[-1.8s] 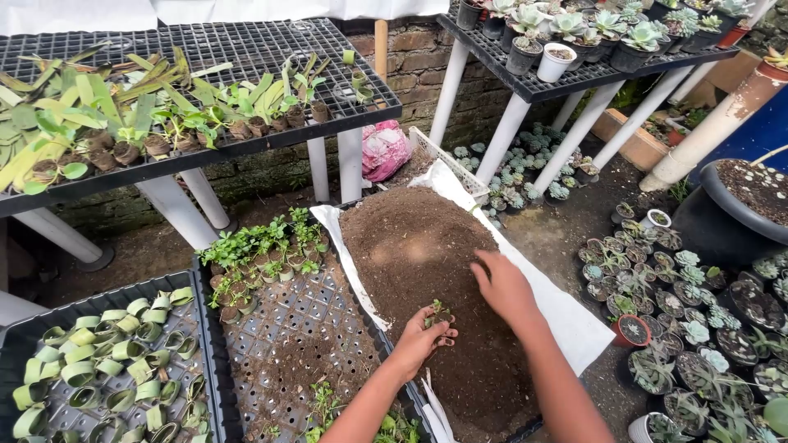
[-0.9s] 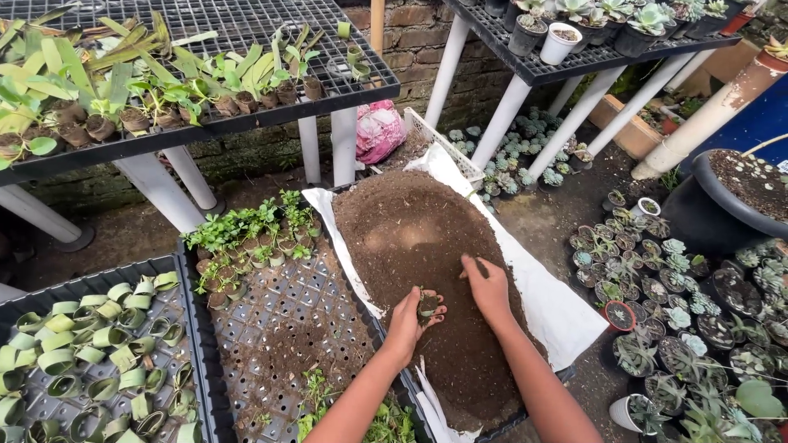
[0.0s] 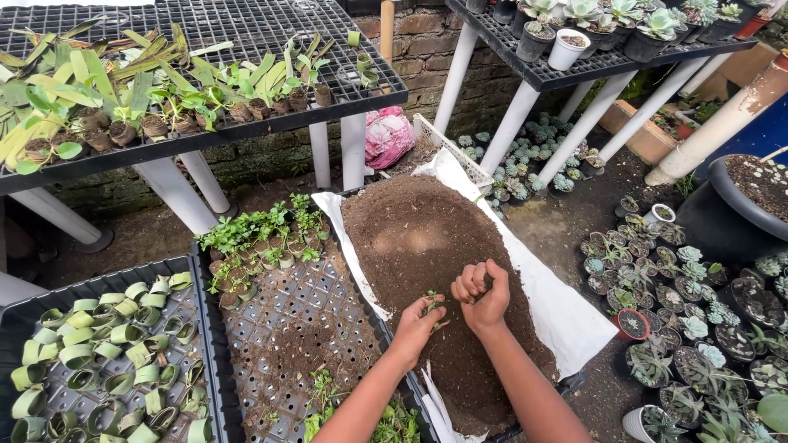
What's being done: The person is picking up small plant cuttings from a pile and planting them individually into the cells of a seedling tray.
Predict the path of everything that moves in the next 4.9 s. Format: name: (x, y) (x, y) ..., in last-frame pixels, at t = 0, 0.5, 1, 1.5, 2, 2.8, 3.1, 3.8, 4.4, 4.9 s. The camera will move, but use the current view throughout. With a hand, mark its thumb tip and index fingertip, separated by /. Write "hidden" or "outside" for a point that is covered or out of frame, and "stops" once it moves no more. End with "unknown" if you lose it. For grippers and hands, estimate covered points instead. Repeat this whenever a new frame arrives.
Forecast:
seedling in a rolled leaf pot: (432, 310) (443, 318) (449, 312) (439, 307) (453, 326) (460, 318) (443, 316) (445, 312) (448, 310) (439, 312)
left hand: (446, 308)/(446, 299) (455, 323)/(450, 303) (460, 320)/(449, 298) (446, 305)/(443, 286) (466, 331)/(448, 290) (459, 318)/(450, 298) (451, 316)/(440, 292) (440, 307)/(444, 294) (437, 307)/(449, 309) (450, 313)/(440, 289)
right hand: (485, 264)/(481, 291) (451, 338)/(450, 314) (451, 320)/(455, 307) (449, 334)/(453, 309) (455, 349)/(448, 299) (454, 325)/(454, 292) (457, 334)/(459, 289) (474, 294)/(470, 284) (470, 306)/(447, 292) (464, 331)/(465, 301)

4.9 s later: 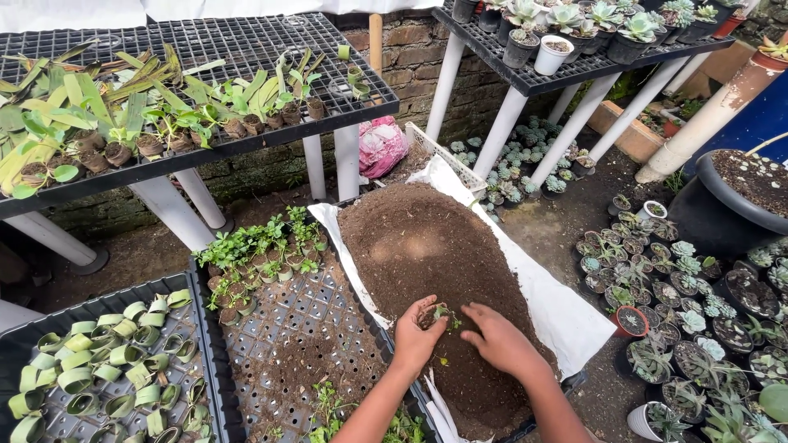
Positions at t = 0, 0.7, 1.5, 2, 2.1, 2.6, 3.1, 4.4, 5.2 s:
seedling in a rolled leaf pot: (436, 319) (459, 331) (435, 330) (427, 309) (425, 307) (423, 310) stops
left hand: (447, 319)/(436, 296) (461, 338)/(450, 304) (420, 314)/(415, 290) (399, 304)/(418, 297) (396, 302)/(421, 296) (400, 299)/(426, 293) stops
right hand: (461, 337)/(462, 307) (469, 317)/(449, 306) (436, 345)/(426, 310) (424, 319)/(429, 300) (424, 318)/(432, 305) (449, 332)/(446, 315) (451, 302)/(438, 288) (438, 351)/(443, 320) (437, 352)/(445, 326)

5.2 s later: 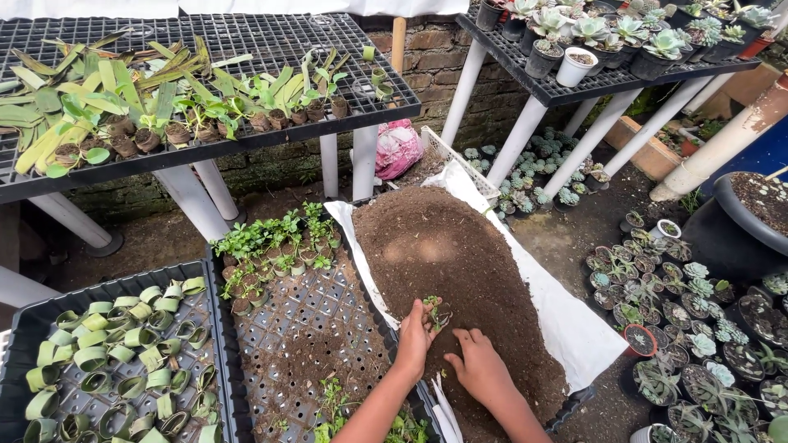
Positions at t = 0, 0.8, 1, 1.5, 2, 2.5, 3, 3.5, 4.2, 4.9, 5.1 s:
seedling in a rolled leaf pot: (432, 317) (431, 318) (431, 319) (430, 317) (430, 317) (429, 312) (449, 327) (461, 338) (462, 327) stops
left hand: (417, 301)/(435, 301) (415, 300)/(431, 303) (415, 300)/(433, 303) (415, 300)/(423, 301) (416, 301)/(422, 300) (442, 311)/(429, 296) (454, 334)/(434, 290) (460, 344)/(450, 306) (461, 339)/(458, 317) (459, 342)/(455, 311) (462, 343)/(444, 306)
right hand: (445, 355)/(454, 330) (429, 340)/(441, 301) (427, 341)/(442, 298) (439, 339)/(438, 310) (437, 329)/(437, 307) (444, 343)/(452, 309) (467, 333)/(454, 324) (472, 321)/(452, 309) (457, 339)/(454, 292) (472, 306)/(462, 295) (473, 313)/(458, 298)

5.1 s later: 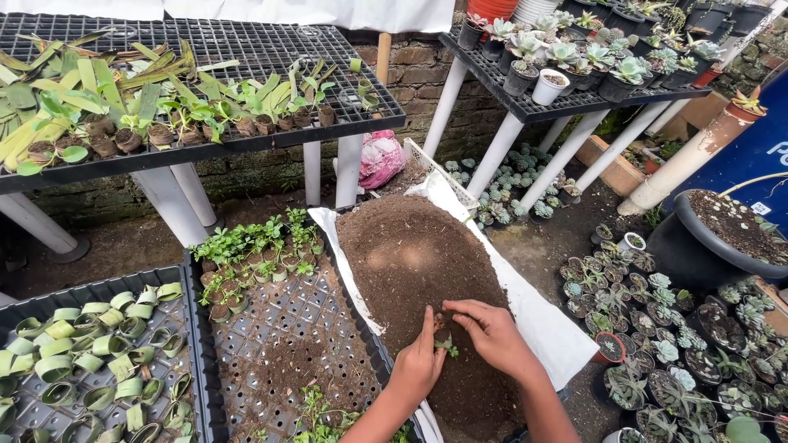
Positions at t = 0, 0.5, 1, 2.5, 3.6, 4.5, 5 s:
seedling in a rolled leaf pot: (442, 336) (443, 341) (437, 340) (417, 322) stops
left hand: (446, 349)/(430, 313) (442, 347)/(440, 322) (440, 347)/(423, 308) (411, 307)/(428, 306) (414, 311)/(429, 310) (410, 310)/(428, 305) (417, 317)/(422, 302)
right hand: (458, 319)/(443, 304) (455, 373)/(454, 343) (452, 320)/(437, 307) (438, 312)/(429, 300) (440, 314)/(428, 299) (420, 343)/(423, 309) (437, 350)/(439, 327)

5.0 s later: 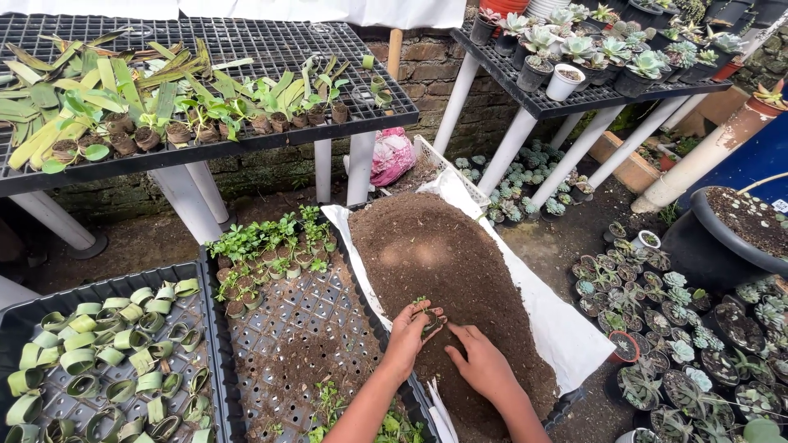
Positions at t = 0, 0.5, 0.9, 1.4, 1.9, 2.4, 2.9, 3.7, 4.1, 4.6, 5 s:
seedling in a rolled leaf pot: (427, 317) (421, 320) (419, 322) (422, 322) (418, 322) (418, 321) (421, 322) (394, 311) (343, 330) (340, 340) (341, 338)
left hand: (427, 315)/(431, 300) (426, 319)/(432, 306) (408, 312)/(430, 304) (411, 308)/(430, 309) (407, 304)/(408, 302) (407, 303)/(410, 301) (408, 302)/(432, 301) (389, 305)/(389, 304) (347, 330)/(346, 320) (333, 325)/(345, 324) (330, 326)/(348, 329)
right hand: (446, 347)/(448, 325) (453, 302)/(443, 282) (438, 314)/(434, 308) (451, 319)/(432, 295) (415, 347)/(420, 308) (415, 352)/(427, 309) (424, 343)/(428, 311) (392, 323)/(407, 271) (402, 311)/(403, 287) (385, 313)/(381, 296) (369, 332)/(346, 318)

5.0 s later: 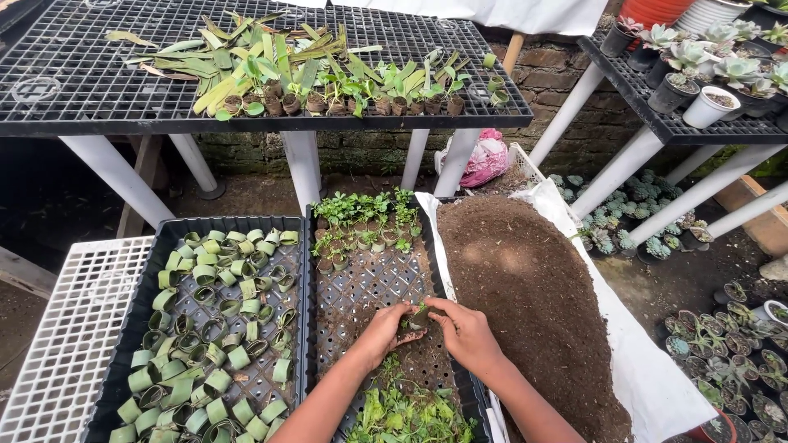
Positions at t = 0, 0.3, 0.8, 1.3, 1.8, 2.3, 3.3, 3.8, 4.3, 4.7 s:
seedling in a rolled leaf pot: (417, 317) (416, 317) (418, 319) (392, 301) (369, 292) (365, 265) (353, 253) stops
empty green leaf ring: hidden hidden hidden hidden hidden hidden hidden hidden (270, 287) (293, 316)
left hand: (408, 303)/(423, 312) (408, 305)/(421, 317) (427, 325)/(427, 317) (398, 300)/(389, 292) (377, 293)/(369, 290) (355, 282)/(347, 280) (355, 289)/(363, 279) (245, 284)/(240, 273) (261, 282)/(254, 289) (294, 322)/(288, 337)
right hand: (445, 319)/(426, 299) (442, 327)/(423, 306) (504, 320)/(507, 297) (395, 322)/(398, 294) (374, 310)/(372, 285) (364, 273)/(371, 259) (362, 356)/(351, 332) (496, 364)/(487, 341) (493, 382)/(487, 355) (525, 292)/(524, 277)

